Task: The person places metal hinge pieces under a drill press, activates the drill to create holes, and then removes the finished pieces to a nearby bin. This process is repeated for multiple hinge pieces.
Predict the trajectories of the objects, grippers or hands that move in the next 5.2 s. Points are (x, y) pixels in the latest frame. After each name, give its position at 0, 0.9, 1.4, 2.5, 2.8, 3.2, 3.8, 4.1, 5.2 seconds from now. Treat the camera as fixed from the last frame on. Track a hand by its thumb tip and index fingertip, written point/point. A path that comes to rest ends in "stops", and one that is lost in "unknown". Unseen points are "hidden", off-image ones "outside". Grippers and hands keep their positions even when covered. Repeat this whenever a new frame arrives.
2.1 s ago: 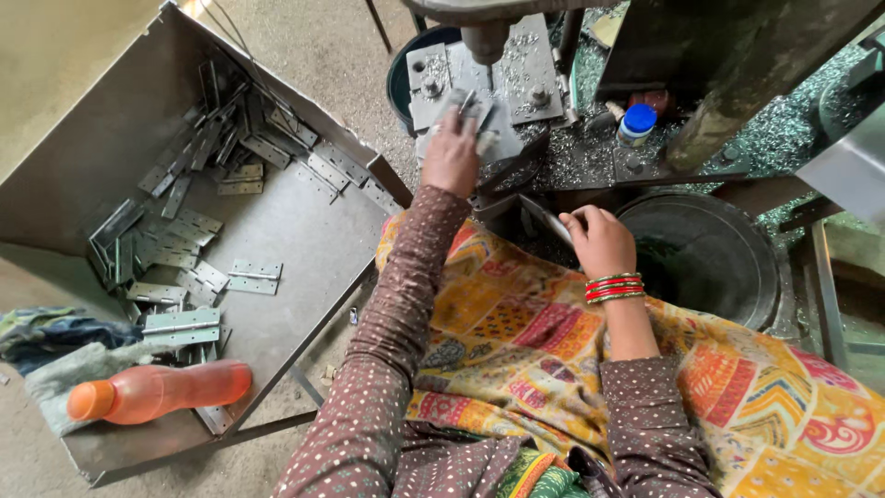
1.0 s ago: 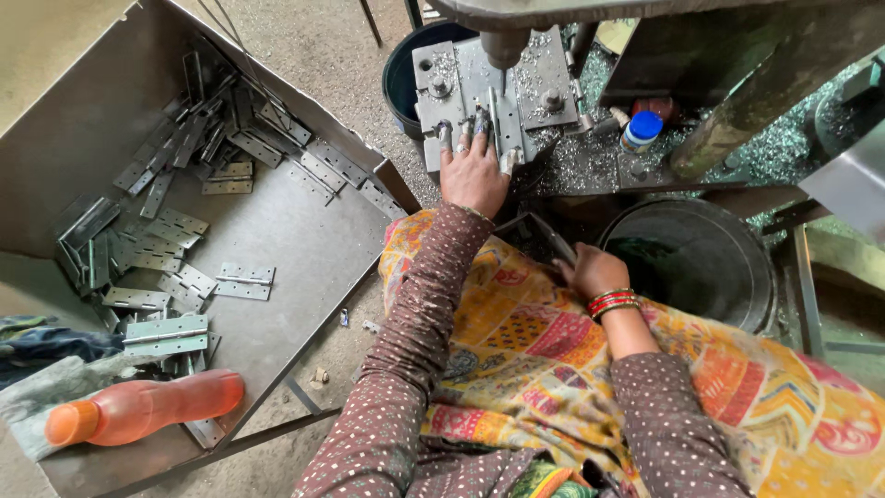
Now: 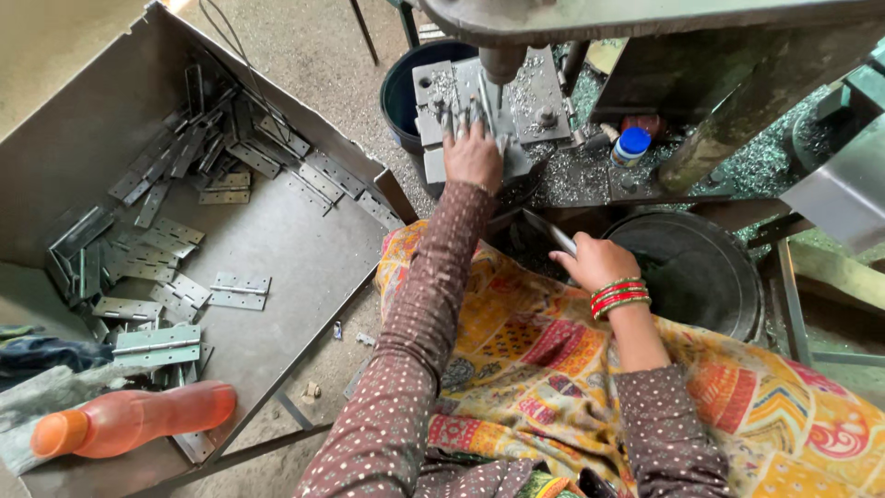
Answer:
steel butt hinge: (485, 107) (481, 91) (482, 86) stops
steel butt hinge: (239, 290) (239, 290) (239, 290) (220, 294) (277, 296) (306, 296) (313, 298) (315, 298) (307, 308)
metal drill press lever: (556, 237) (552, 250) (547, 254) (603, 221) (603, 222) (588, 229) (573, 235) (569, 237) (548, 236)
left hand: (488, 147)/(485, 141) (477, 129)/(476, 126) (476, 127)/(473, 130) (275, 270)/(247, 264) (324, 299)/(320, 287) (298, 276)/(289, 264) (302, 264)/(278, 245) (301, 271)/(286, 255) (295, 286)/(292, 287)
right hand: (554, 260)/(581, 257) (551, 269)/(573, 268) (546, 268)/(565, 268) (602, 234)/(626, 232) (602, 236)/(626, 232) (586, 241)/(608, 236) (574, 250)/(592, 242) (569, 250)/(587, 244) (549, 252)/(569, 252)

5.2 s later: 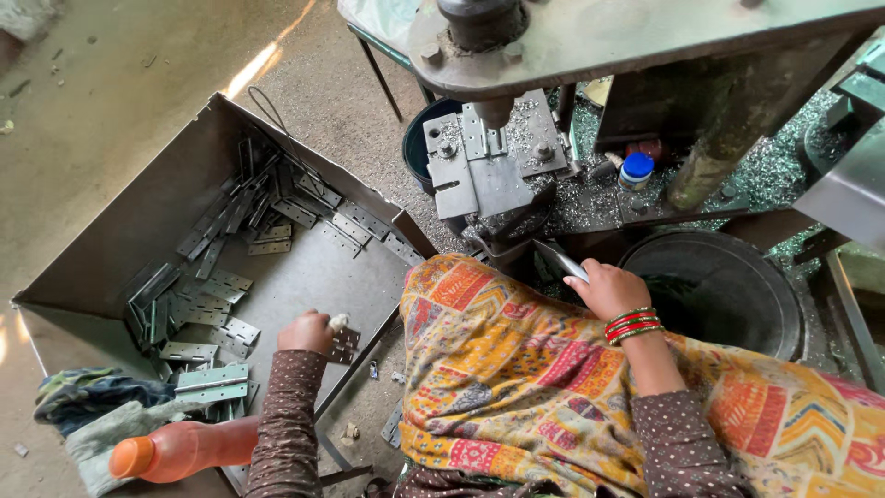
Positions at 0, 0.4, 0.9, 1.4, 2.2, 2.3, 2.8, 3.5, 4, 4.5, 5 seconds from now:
steel butt hinge: (484, 131) (484, 131) (484, 131) (484, 131) (484, 131) (484, 131) (484, 131) (484, 131) (484, 131) (475, 116) hidden
steel butt hinge: (340, 343) (400, 258) (497, 183) (494, 171) (495, 173) (495, 172) (497, 172) (498, 172) (497, 170) (490, 158) (489, 147)
left hand: (330, 325)/(328, 325) (346, 255)/(358, 260) (474, 242)/(471, 231) (517, 199)/(494, 193) (501, 208)/(496, 199) (501, 208)/(495, 200) (503, 208)/(497, 201) (501, 209)/(496, 206) (502, 207)/(497, 201) (500, 199)/(495, 198) (498, 184)/(494, 183)
right hand: (568, 278)/(589, 277) (565, 277)/(587, 276) (563, 279)/(585, 275) (566, 282)/(588, 277) (578, 289)/(603, 287) (578, 288)/(601, 286) (577, 287)/(598, 288) (573, 287)/(596, 286) (574, 294)/(597, 291) stops

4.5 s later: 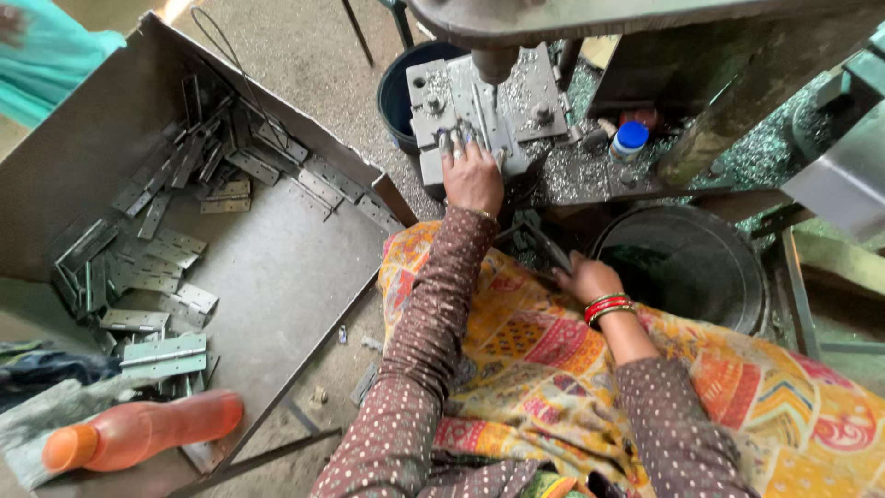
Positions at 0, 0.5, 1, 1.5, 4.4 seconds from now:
steel butt hinge: (481, 118) (479, 105) (482, 98) (476, 89) hidden
metal drill press lever: (552, 249) (554, 245) (554, 250) (554, 241) (521, 237)
left hand: (485, 164)/(481, 162) (484, 147)/(479, 146) (481, 148)/(479, 139) (472, 128)/(472, 129) unknown
right hand: (551, 270)/(570, 265) (551, 266)/(576, 267) (550, 266)/(570, 263) (557, 261)/(578, 261) (523, 257)/(532, 257)

